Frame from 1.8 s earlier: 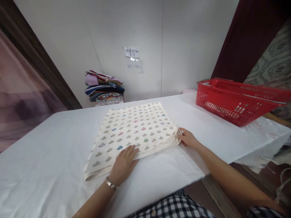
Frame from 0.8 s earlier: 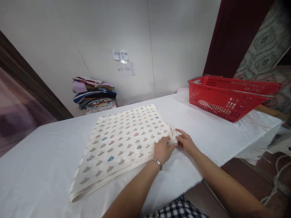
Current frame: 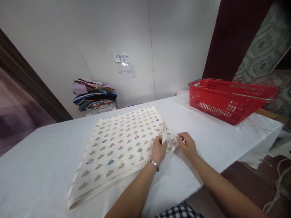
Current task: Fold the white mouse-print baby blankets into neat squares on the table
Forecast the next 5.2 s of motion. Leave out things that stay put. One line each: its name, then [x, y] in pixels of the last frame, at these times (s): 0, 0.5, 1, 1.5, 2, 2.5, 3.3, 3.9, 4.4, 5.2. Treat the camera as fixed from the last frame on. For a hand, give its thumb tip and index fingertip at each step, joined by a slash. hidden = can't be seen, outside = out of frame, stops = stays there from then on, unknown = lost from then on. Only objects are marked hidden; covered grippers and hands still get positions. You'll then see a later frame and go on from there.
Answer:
left hand: [166, 142]/[164, 142] [169, 143]/[166, 138] [171, 145]/[170, 144] [168, 141]/[166, 143] [171, 143]/[169, 144] [171, 140]/[170, 139] [163, 146]/[162, 145] [143, 149]/[142, 142] stops
right hand: [176, 139]/[176, 137] [172, 141]/[172, 143] [178, 138]/[177, 141] [174, 142]/[177, 142] [175, 139]/[176, 141] [176, 142]/[176, 134] [175, 133]/[172, 131] [158, 124]/[154, 123] [162, 122]/[159, 120] [154, 112]/[157, 114]

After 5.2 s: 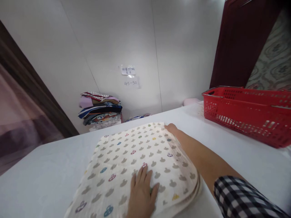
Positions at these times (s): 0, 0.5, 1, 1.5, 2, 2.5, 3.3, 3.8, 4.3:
white mouse-print baby blanket: [130, 163] [132, 164] [133, 164] [135, 163] [132, 167] [132, 169] [139, 172] stops
left hand: [153, 185]/[152, 172] [154, 187]/[152, 173] [154, 187]/[153, 175] [155, 186]/[154, 175] [162, 190]/[159, 179] outside/[146, 214] outside outside outside
right hand: [164, 127]/[167, 128] [162, 124]/[163, 123] unknown

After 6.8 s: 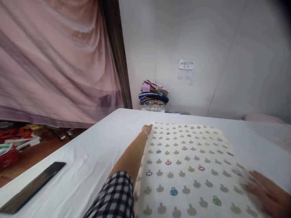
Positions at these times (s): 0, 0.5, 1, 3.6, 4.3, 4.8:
white mouse-print baby blanket: hidden [183, 159] [171, 143] [183, 165] [182, 160] [185, 160]

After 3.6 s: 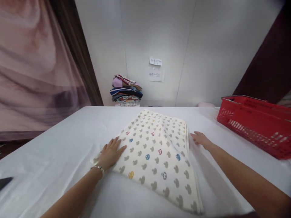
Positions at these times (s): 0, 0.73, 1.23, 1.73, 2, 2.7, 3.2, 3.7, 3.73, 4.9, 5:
left hand: [124, 147]/[121, 140] [125, 149]/[122, 141] [140, 135]/[135, 129] [137, 120]/[135, 122] [138, 120]/[137, 120] [145, 122]/[145, 120] [139, 120]/[138, 119] [137, 120]/[137, 119] [137, 120]/[137, 119] [142, 120]/[140, 117] [144, 121]/[141, 118]
right hand: [191, 134]/[193, 132] [185, 118]/[188, 118] [171, 129]/[173, 125] [178, 127]/[181, 124] [179, 127]/[181, 124] [150, 112]/[152, 109] [146, 108]/[147, 109] [147, 112]/[148, 110] [147, 113]/[148, 111] [146, 118]/[147, 114] [147, 118]/[149, 115]

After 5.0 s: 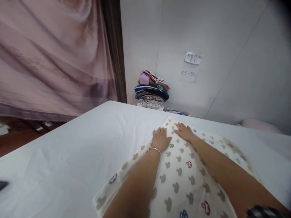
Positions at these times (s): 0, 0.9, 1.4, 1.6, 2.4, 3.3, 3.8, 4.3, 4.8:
white mouse-print baby blanket: [191, 179] [191, 179] [191, 179] [191, 179] [191, 179] [193, 184] stops
left hand: [170, 136]/[167, 129] [170, 136]/[166, 129] [169, 137]/[164, 131] [162, 156]/[158, 143] [133, 186]/[132, 166] [116, 181]/[114, 178] outside/[150, 193] outside/[157, 194] [142, 203]/[148, 188]
right hand: [174, 130]/[175, 125] [223, 144]/[223, 139] [232, 176]/[231, 164] [233, 177]/[233, 166] outside unknown

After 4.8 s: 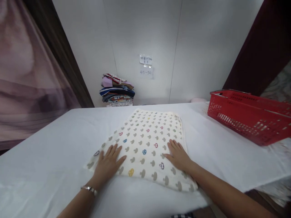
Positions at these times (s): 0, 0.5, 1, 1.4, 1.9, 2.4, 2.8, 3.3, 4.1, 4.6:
left hand: [120, 160]/[124, 153] [121, 159]/[122, 149] [119, 161]/[121, 148] [119, 151]/[120, 142] [122, 137]/[116, 132] [133, 126]/[129, 124] [141, 117]/[138, 114] [135, 111]/[133, 114] [143, 116]/[144, 111] [148, 114]/[146, 112]
right hand: [165, 153]/[168, 142] [169, 128]/[175, 124] [170, 119]/[175, 117] [171, 120]/[175, 118] stops

